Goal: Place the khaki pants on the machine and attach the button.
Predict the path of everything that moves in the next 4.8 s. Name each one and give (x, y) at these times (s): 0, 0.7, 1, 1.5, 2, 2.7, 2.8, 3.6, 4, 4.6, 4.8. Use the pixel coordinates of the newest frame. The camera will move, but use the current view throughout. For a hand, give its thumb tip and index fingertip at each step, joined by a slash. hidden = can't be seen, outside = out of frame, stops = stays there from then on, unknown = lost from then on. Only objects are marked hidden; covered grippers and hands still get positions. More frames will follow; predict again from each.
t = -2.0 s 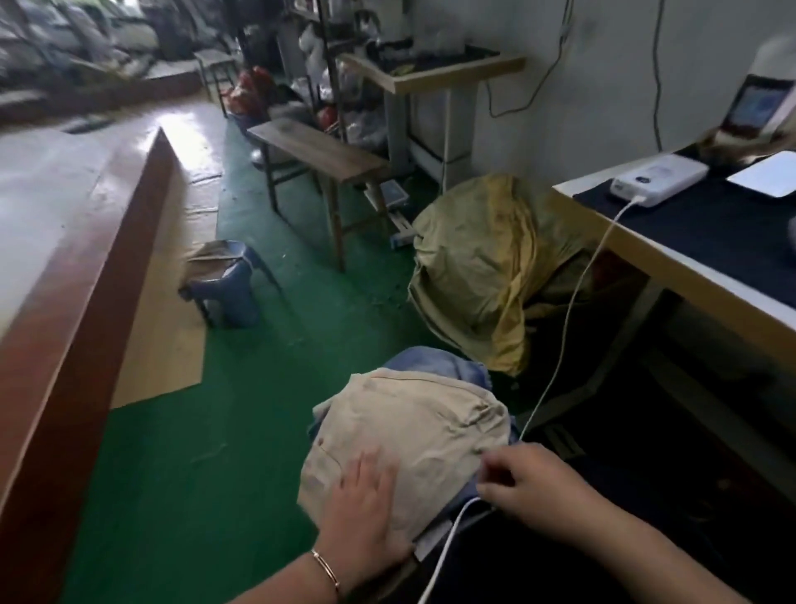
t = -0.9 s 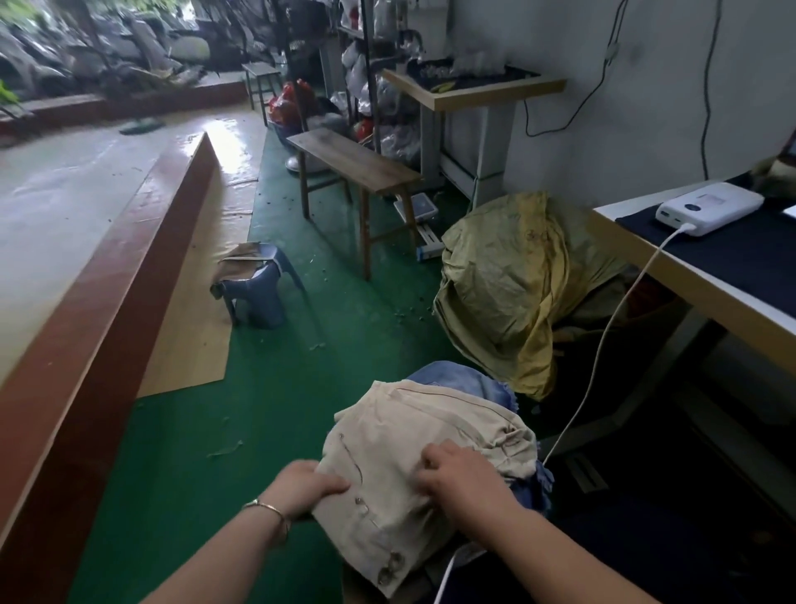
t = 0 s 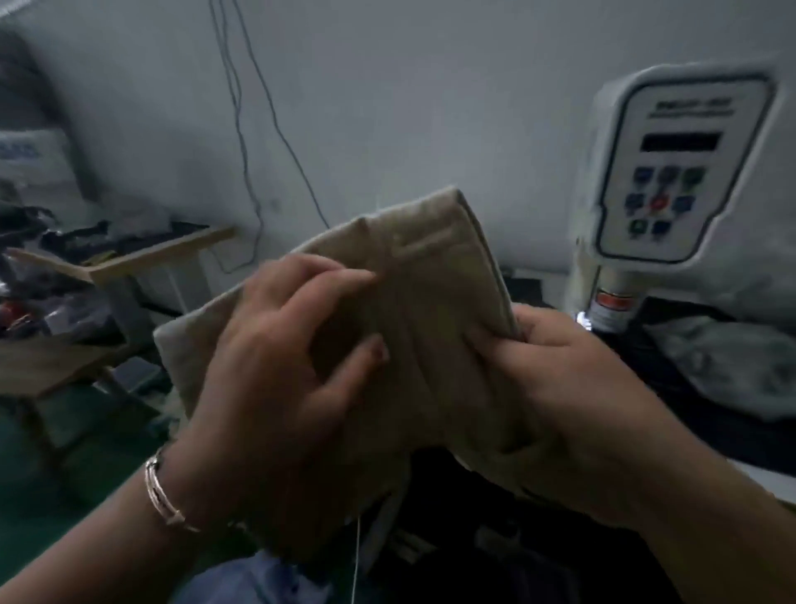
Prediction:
khaki pants: (386, 361) (551, 497) (517, 454) (456, 408) (450, 405) (451, 418) stops
left hand: (380, 340)/(369, 265) (531, 453)/(547, 431) (477, 347)/(487, 358) (479, 344)/(483, 337) (476, 349)/(467, 354) stops
right hand: (451, 329)/(442, 343) outside/(595, 505) (691, 473)/(683, 449) (748, 374)/(728, 375) (718, 378)/(719, 381) (724, 369)/(722, 370) (721, 368)/(726, 370) (606, 374)/(606, 381) (590, 370)/(597, 373) (593, 370)/(594, 370) (600, 367)/(595, 368)

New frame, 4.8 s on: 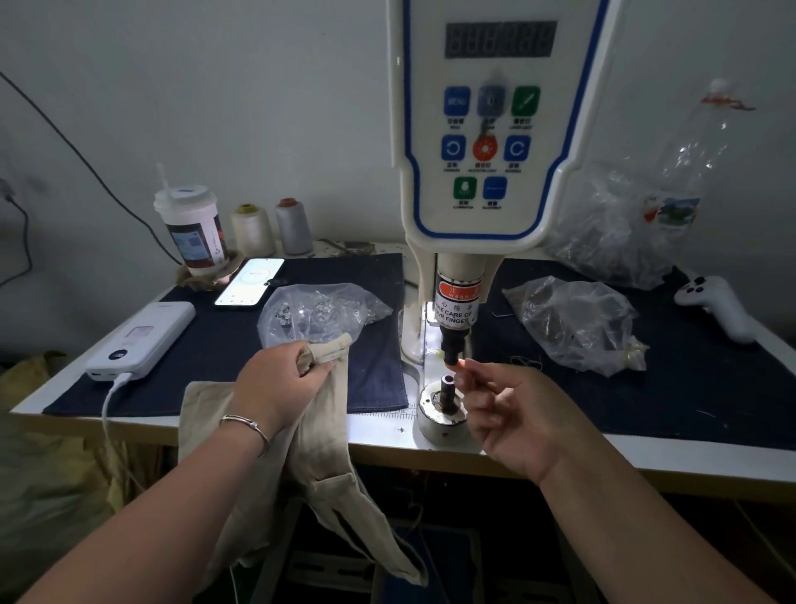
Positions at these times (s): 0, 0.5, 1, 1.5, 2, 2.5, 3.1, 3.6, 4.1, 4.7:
khaki pants: (298, 455) (273, 467) (262, 446) (264, 447) (260, 451) (258, 449) (261, 451) (263, 453) (264, 453) (284, 466)
left hand: (326, 357)/(310, 367) (286, 363)/(271, 375) (281, 365)/(267, 383) (285, 364)/(270, 380) (280, 366)/(269, 381) (280, 364)/(266, 383) (281, 366)/(267, 383) (284, 363)/(268, 383) (282, 366)/(277, 375) (318, 379)/(311, 380)
right hand: (456, 371)/(451, 371) (314, 361)/(293, 364) (298, 324)/(303, 297) (304, 316)/(308, 295) (303, 311)/(309, 292) (305, 311)/(311, 292) (304, 311)/(309, 291) (296, 288)/(303, 290) (269, 380)/(266, 372) (546, 387)/(543, 391)

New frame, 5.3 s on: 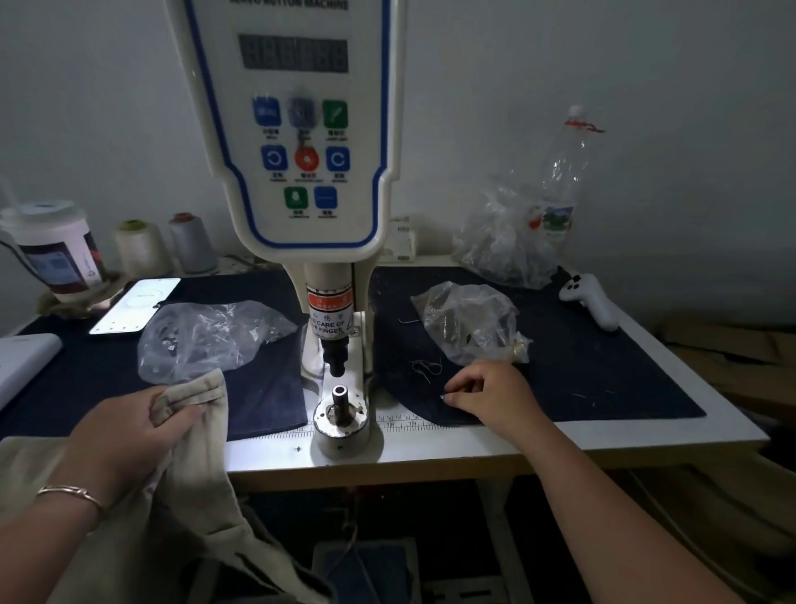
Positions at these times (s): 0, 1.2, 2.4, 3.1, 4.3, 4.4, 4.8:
khaki pants: (162, 511) (169, 505) (169, 510) (169, 513) (289, 600) (290, 602) outside
small silver button tack: (444, 396) (337, 388) stops
left hand: (205, 405)/(193, 407) (196, 403)/(184, 408) (197, 400)/(183, 406) (204, 398)/(183, 411) (354, 444)/(362, 480) (360, 465)/(357, 495) outside/(388, 455)
right hand: (441, 396)/(442, 391) (341, 384)/(340, 387) (361, 379)/(350, 380) (432, 389)/(421, 391) outside/(330, 562) outside/(344, 593) outside

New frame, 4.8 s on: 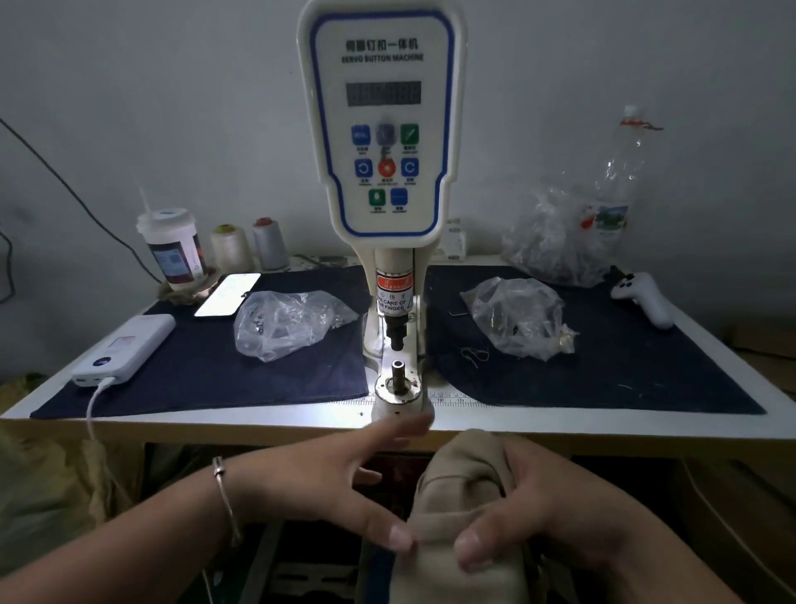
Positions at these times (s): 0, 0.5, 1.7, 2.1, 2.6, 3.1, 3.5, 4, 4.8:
khaki pants: (458, 529) (420, 477) (405, 446) (400, 447) stops
left hand: (418, 539)/(440, 412) (372, 447)/(400, 419) (368, 354)/(357, 373) (365, 359)/(371, 371) (364, 366)/(359, 373) (361, 369)/(355, 377) (361, 368)/(355, 377) (360, 368)/(354, 377) (357, 347)/(352, 361)
right hand: (463, 555)/(434, 514) (461, 419)/(467, 404) (430, 352)/(462, 371) (429, 359)/(466, 381) (425, 364)/(460, 387) (447, 354)/(463, 379) (449, 363)/(462, 388) (450, 370)/(460, 391) (453, 316)/(459, 360)

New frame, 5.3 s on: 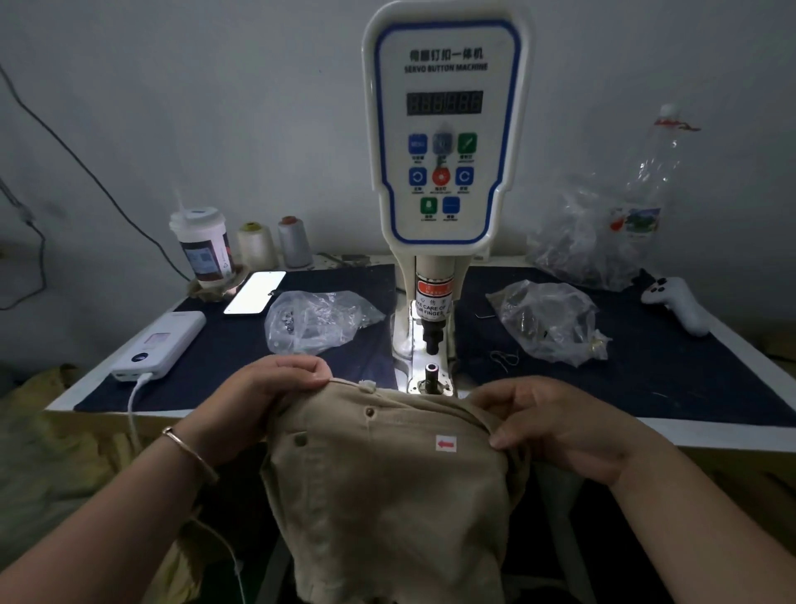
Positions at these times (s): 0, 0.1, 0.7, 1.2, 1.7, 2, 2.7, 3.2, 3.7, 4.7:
khaki pants: (396, 492) (392, 502) (431, 521) (407, 505) (337, 460) (348, 459) (341, 457) stops
small metal button cap: hidden hidden hidden hidden hidden hidden hidden hidden (539, 331) (431, 363)
left hand: (329, 385)/(321, 394) (327, 400)/(318, 407) (422, 475)/(433, 479) (386, 458)/(390, 473) (348, 362)/(357, 383) (353, 374)/(360, 392) (350, 368)/(353, 386) stops
right hand: (492, 456)/(454, 419) (485, 445)/(453, 411) (483, 503)/(451, 462) (468, 435)/(459, 424) (560, 342)/(537, 331) (544, 329)/(545, 329) (526, 331)/(538, 326) (549, 332)/(546, 337) (539, 334)/(536, 330) (433, 360)/(433, 350)

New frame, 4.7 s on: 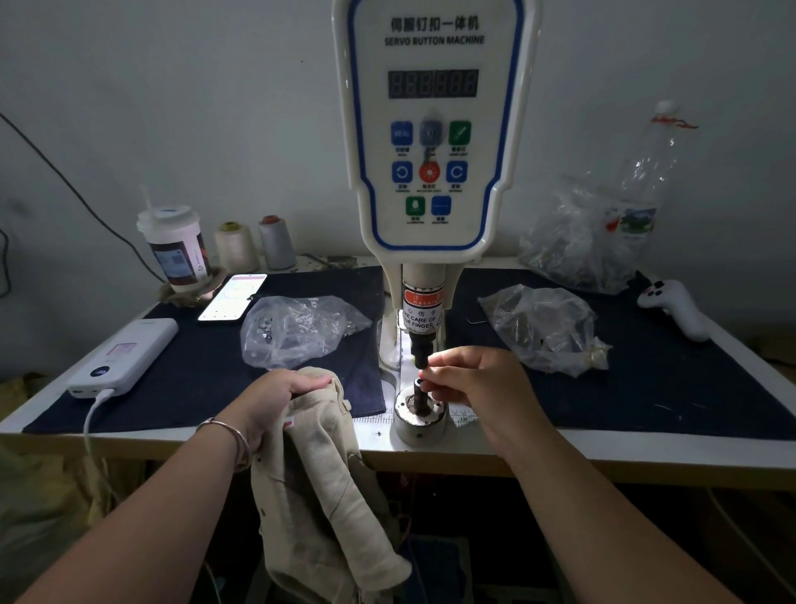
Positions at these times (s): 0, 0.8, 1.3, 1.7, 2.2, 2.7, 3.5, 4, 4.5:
khaki pants: (321, 486) (322, 486) (320, 484) (317, 484) (314, 483) (309, 488) (299, 486) (300, 484) (310, 486)
right hand: (422, 374)/(423, 363) (435, 369)/(440, 349) (413, 392)/(413, 388) (279, 333)/(265, 316) (278, 326)/(283, 304) (282, 325)/(285, 305) (294, 322)/(302, 304) stops

